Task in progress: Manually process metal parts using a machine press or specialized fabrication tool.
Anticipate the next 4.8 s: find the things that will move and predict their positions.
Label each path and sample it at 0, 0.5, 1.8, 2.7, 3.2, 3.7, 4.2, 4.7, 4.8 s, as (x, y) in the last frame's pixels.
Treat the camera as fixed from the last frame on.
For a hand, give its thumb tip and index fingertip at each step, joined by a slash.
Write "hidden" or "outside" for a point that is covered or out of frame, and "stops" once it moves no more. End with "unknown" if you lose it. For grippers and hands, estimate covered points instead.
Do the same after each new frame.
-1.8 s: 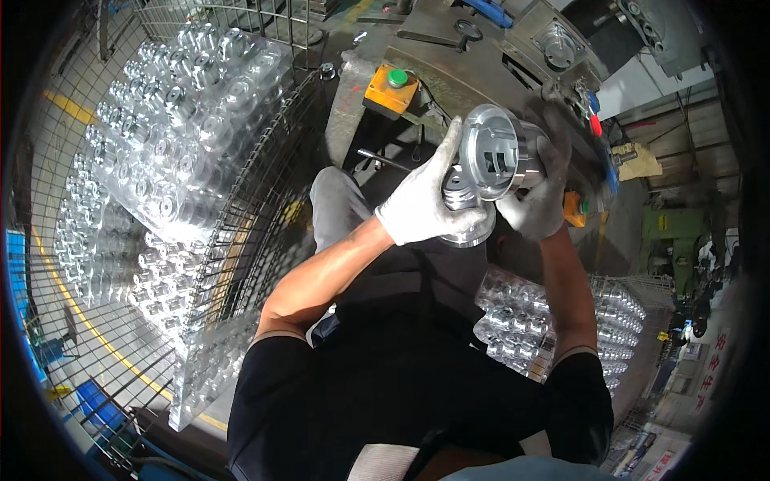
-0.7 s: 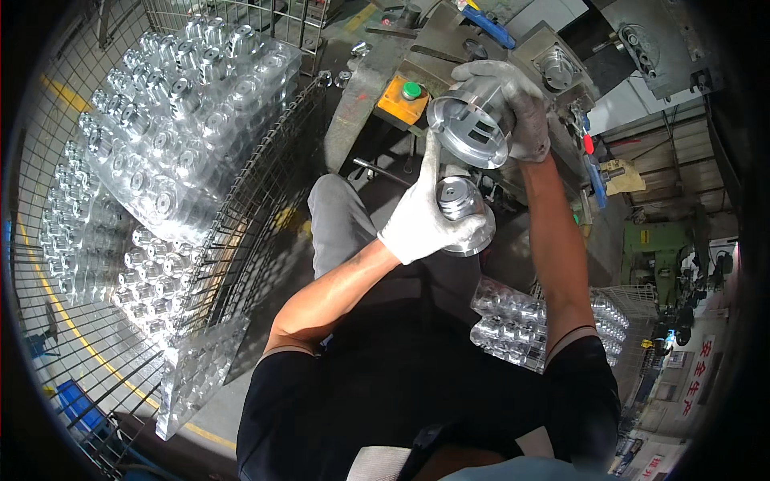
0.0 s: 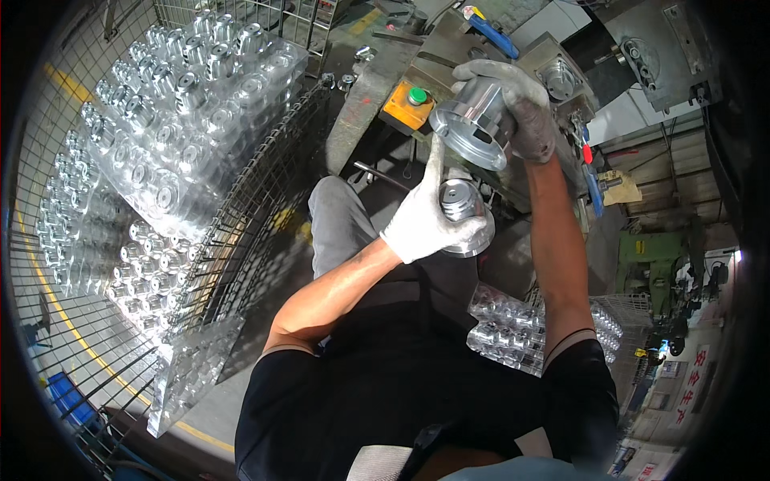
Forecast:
slotted aluminium housing: (474, 121) (473, 116) (460, 109) (478, 120) (508, 137) (527, 148) (530, 152) (534, 173) (535, 177)
slotted aluminium housing: (463, 215) (462, 217) (467, 229) (458, 218) (472, 221) (483, 220) (482, 229) (475, 235) (476, 235)
left hand: (478, 225)/(431, 137) (477, 228)/(429, 137) (485, 231)/(461, 141) (468, 223)/(441, 140) (484, 225)/(457, 142) (494, 225)/(468, 138) (495, 235)/(471, 154) (485, 242)/(468, 164) (485, 242)/(473, 164)
right hand: (512, 93)/(474, 68) (512, 77)/(467, 59) (488, 75)/(461, 59) (524, 88)/(500, 77) (526, 134)/(530, 104) (556, 150)/(516, 128) (563, 157)/(522, 132) (544, 207)/(559, 148) (542, 211)/(560, 149)

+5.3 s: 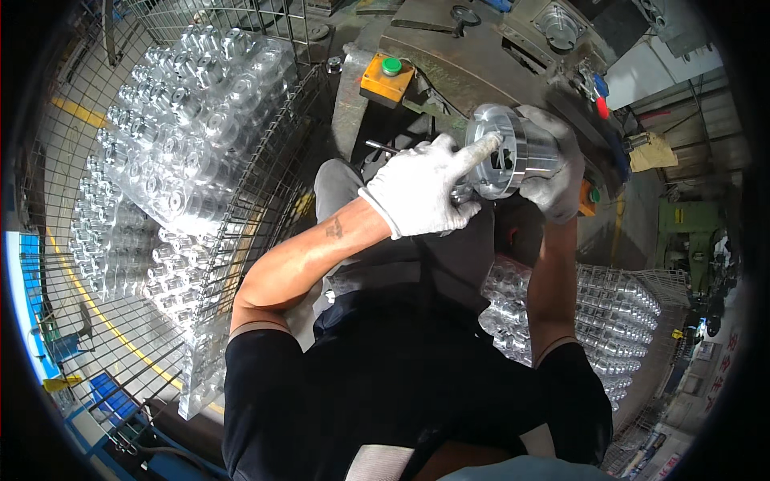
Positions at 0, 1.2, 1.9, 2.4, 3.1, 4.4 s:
slotted aluminium housing: (508, 152) (502, 123) (480, 126) (420, 180) (439, 242) (440, 214)
slotted aluminium housing: (462, 195) (451, 212) (442, 200) (412, 261) (410, 301) (403, 277)
left hand: (469, 209)/(490, 139) (466, 213)/(453, 140) (456, 186)/(432, 111) (378, 211)/(433, 189) (398, 255)/(442, 241) (400, 200)/(451, 224)
right hand: (514, 193)/(529, 114) (520, 152)/(541, 94) (466, 165)/(513, 103) (419, 227)/(444, 200) (459, 223)/(465, 197) (475, 197)/(466, 190)

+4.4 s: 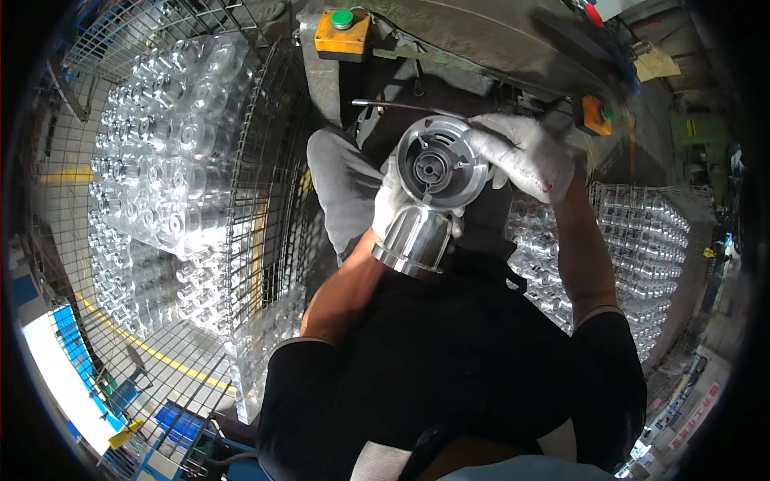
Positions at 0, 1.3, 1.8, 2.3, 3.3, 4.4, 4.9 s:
slotted aluminium housing: (440, 162) (564, 221) hidden hidden hidden hidden hidden
slotted aluminium housing: (415, 239) (414, 172) (445, 63) outside outside outside outside
red-handled toggle clamp: (592, 13) (592, 13) (592, 13) (592, 13) (595, 10) outside outside
left hand: (393, 157)/(456, 171) (402, 150)/(401, 146) (411, 46)/(449, 48) outside outside (380, 51)/(353, 13) (172, 133)/(152, 133)
right hand: (474, 137)/(463, 130) (561, 210)/(572, 211) (566, 206)/(582, 206) (542, 152)/(554, 135) outside (579, 95)/(597, 86) (570, 114)/(590, 98)

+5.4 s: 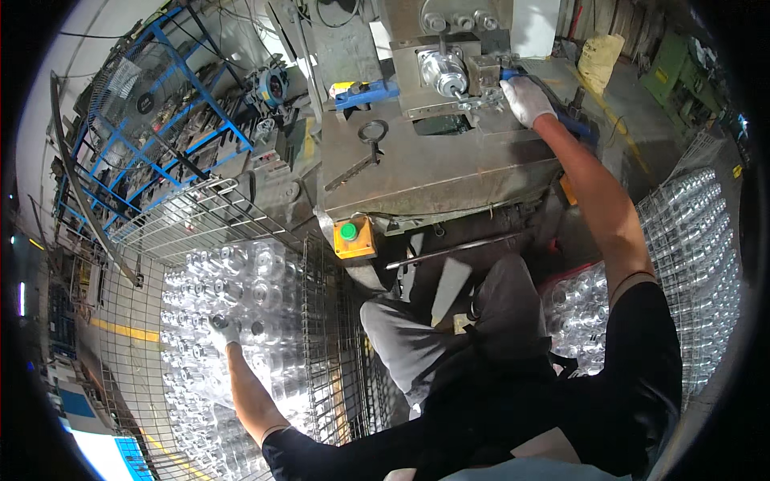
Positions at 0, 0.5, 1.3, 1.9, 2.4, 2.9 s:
slotted aluminium housing: (445, 73) (445, 73) (502, 179) (599, 283) hidden hidden
slotted aluminium housing: (220, 323) (213, 334) (339, 287) (421, 272) (434, 183) (450, 84)
red-handled toggle clamp: (507, 89) (529, 112) stops
left hand: (228, 321)/(207, 316) (214, 326)/(203, 336) (322, 307)/(325, 281) (405, 283)/(408, 260) (412, 190)/(431, 175) (440, 87)/(455, 84)
right hand: (503, 85)/(511, 85) (440, 118)/(456, 110) (488, 192)/(505, 168) (590, 285)/(606, 278) (579, 288)/(596, 269) (571, 264)/(577, 249)

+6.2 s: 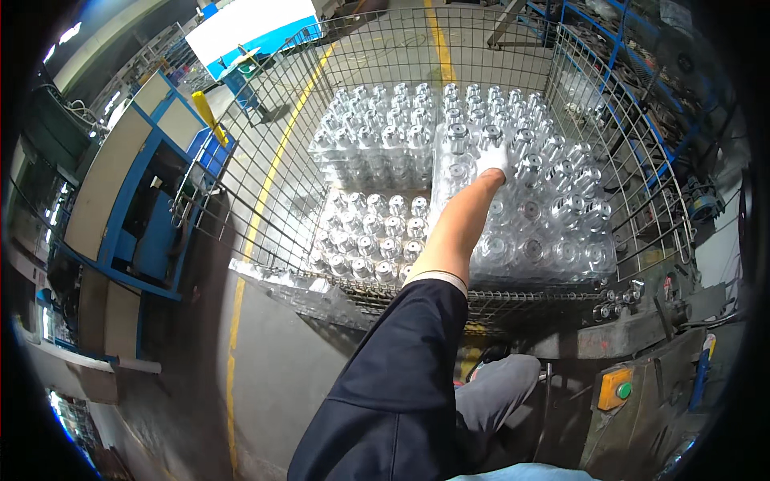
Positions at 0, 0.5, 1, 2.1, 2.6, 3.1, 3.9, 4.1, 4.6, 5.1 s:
slotted aluminium housing: (492, 137) (509, 167) (520, 355) (554, 420) (528, 417) (552, 438) (545, 476) outside outside hidden
left hand: (513, 169)/(504, 141) (505, 161)/(491, 142) (505, 363)/(519, 341) (544, 406)/(555, 403) (521, 380)/(531, 396) (549, 405)/(554, 414) (564, 451)/(559, 450) (569, 455)/(564, 460) (611, 468)/(614, 466) (667, 450)/(684, 412)

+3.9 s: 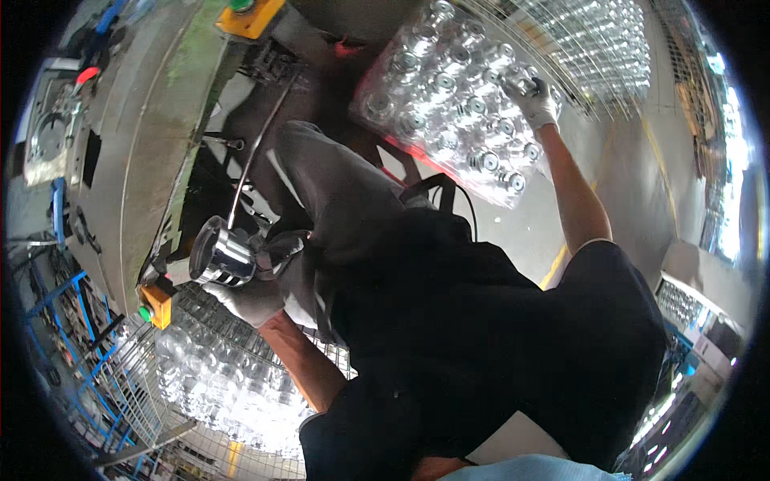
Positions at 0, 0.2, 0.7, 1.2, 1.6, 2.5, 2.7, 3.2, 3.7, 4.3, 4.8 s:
slotted aluminium housing: (521, 84) (471, 130) (448, 109) hidden hidden hidden hidden hidden hidden hidden hidden
slotted aluminium housing: (224, 254) (219, 241) (114, 264) (56, 143) (57, 132) (42, 150) (42, 150) (42, 150) (42, 150) (42, 150) (44, 140)
slotted aluminium housing: hidden hidden hidden hidden hidden hidden hidden hidden hidden (262, 451) (231, 386)
left hand: (202, 285)/(211, 244) (195, 269)/(204, 232) (132, 268)/(128, 232) (78, 122)/(68, 160) (54, 152)/(60, 144) (86, 225)/(76, 233) (142, 269)/(121, 283) (178, 336)/(164, 351) (266, 439)/(269, 440) (262, 457)/(266, 456) (239, 408)/(226, 389)
right hand: (503, 85)/(519, 75) (471, 136)/(480, 118) (464, 112)/(456, 111) (379, 126)/(382, 106) (282, 124)/(276, 102) (129, 63)/(107, 49) (222, 20)/outside (259, 5)/outside (137, 48)/(113, 23) (124, 142)/(120, 98) (59, 120)/(74, 93)

